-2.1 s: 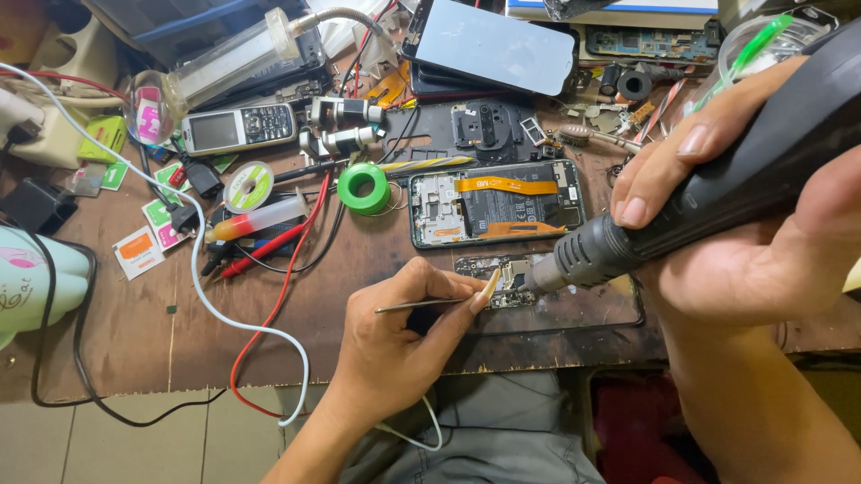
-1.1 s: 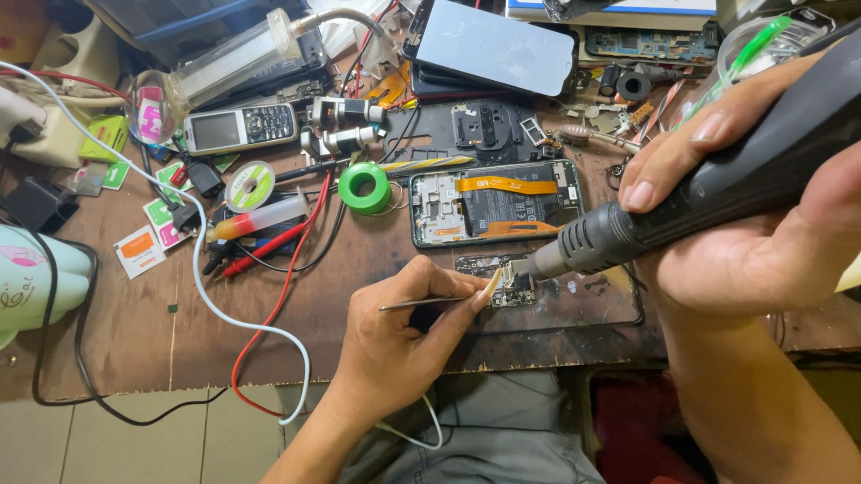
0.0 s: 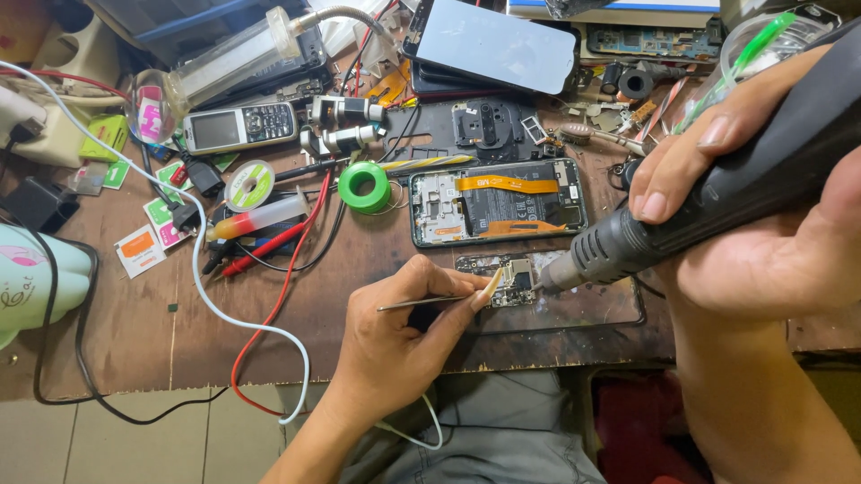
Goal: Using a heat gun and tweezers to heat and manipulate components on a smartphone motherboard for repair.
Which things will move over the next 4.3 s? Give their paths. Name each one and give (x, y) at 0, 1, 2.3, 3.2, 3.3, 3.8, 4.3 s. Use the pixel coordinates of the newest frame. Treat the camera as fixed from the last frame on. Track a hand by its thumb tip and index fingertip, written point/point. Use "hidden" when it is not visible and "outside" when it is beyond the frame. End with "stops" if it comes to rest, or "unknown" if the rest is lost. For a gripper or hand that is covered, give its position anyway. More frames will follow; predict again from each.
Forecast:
black heat gun: (733, 191) (731, 189) (716, 191) (723, 192) stops

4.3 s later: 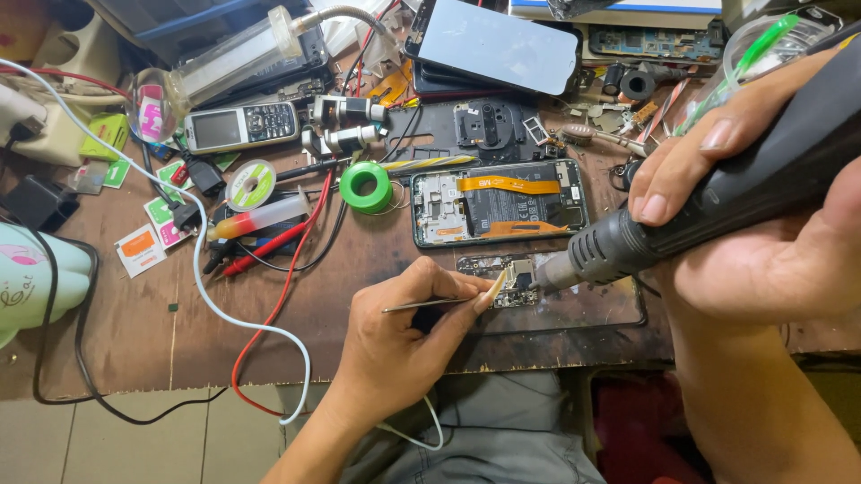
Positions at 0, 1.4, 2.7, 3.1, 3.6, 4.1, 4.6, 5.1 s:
black heat gun: (732, 191) (732, 188) (713, 177) (709, 169) (708, 173) (721, 174) (718, 179) (707, 171)
right hand: outside/(732, 141) (856, 161)/(735, 140) (840, 143)/(692, 129) (830, 130)/(686, 121) (829, 133)/(674, 128) (847, 138)/(701, 122) (835, 146)/(696, 132) (829, 139)/(699, 117)

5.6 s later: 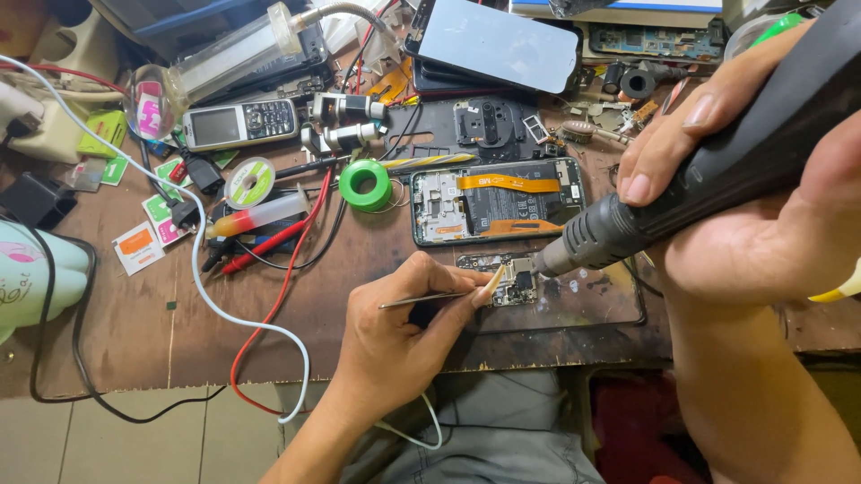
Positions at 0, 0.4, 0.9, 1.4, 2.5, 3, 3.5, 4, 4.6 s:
black heat gun: (722, 165) (753, 172) (774, 166) (727, 175) stops
right hand: (850, 129)/(713, 113) outside/(716, 122) outside/(717, 121) outside/(693, 136) outside/(691, 136) outside/(701, 137) outside/(694, 136) outside/(693, 137) outside/(695, 135)

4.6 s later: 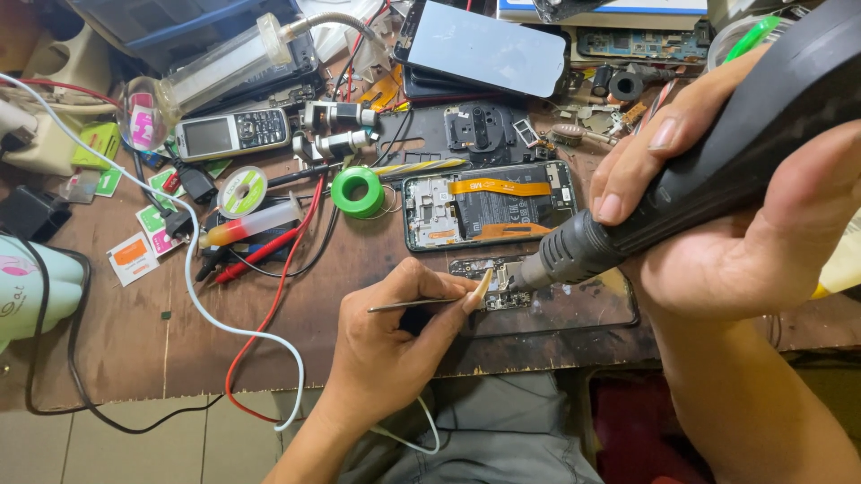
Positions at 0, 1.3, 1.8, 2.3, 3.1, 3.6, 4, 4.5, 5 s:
right hand: (843, 144)/(673, 139) (847, 146)/(673, 149) (849, 149)/(685, 143) (845, 136)/(692, 134) (831, 147)/(681, 147) (848, 141)/(706, 125) (843, 144)/(684, 130) outside/(698, 131) (859, 134)/(692, 138)

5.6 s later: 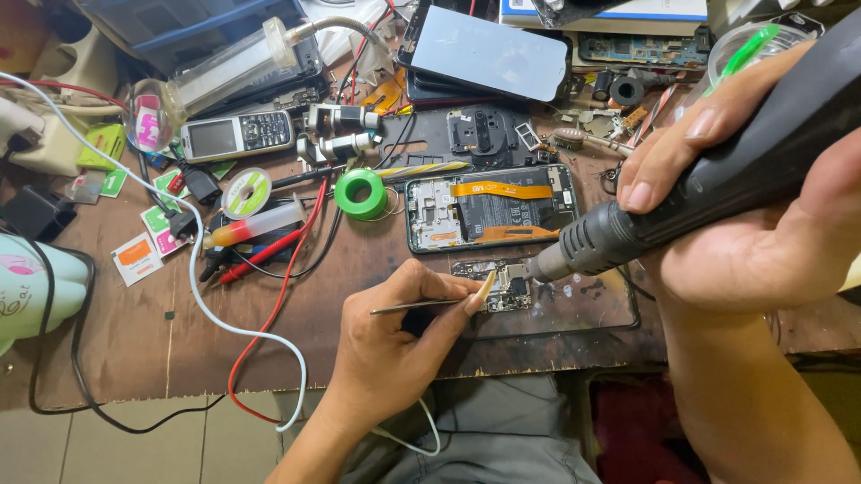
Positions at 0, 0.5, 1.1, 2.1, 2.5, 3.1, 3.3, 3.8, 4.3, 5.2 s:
black heat gun: (722, 176) (704, 186) (706, 182) (712, 187) (717, 181) (704, 177) (711, 175) (708, 186) (702, 185) (710, 189)
right hand: (849, 148)/(715, 129) (836, 154)/(679, 144) (839, 156)/(696, 136) (828, 152)/(689, 149) (838, 150)/(705, 132) (829, 150)/(685, 135) (838, 144)/(696, 129) (828, 156)/(690, 140) (827, 153)/(679, 143) (838, 155)/(688, 150)

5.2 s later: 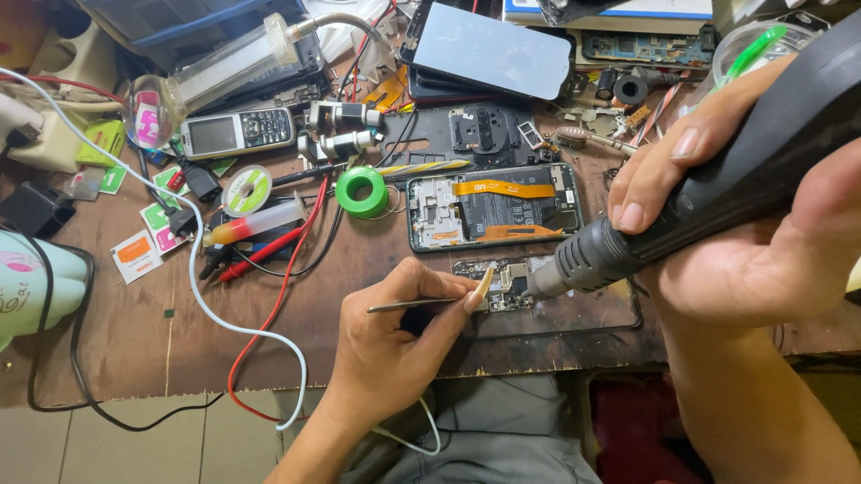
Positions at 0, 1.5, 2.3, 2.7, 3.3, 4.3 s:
black heat gun: (718, 190) (709, 188) (716, 190) (721, 187) (759, 187) (711, 192)
right hand: (853, 156)/(695, 150) (833, 153)/(684, 149) (846, 153)/(690, 151) outside/(687, 149) outside/(685, 151) (834, 153)/(683, 151)

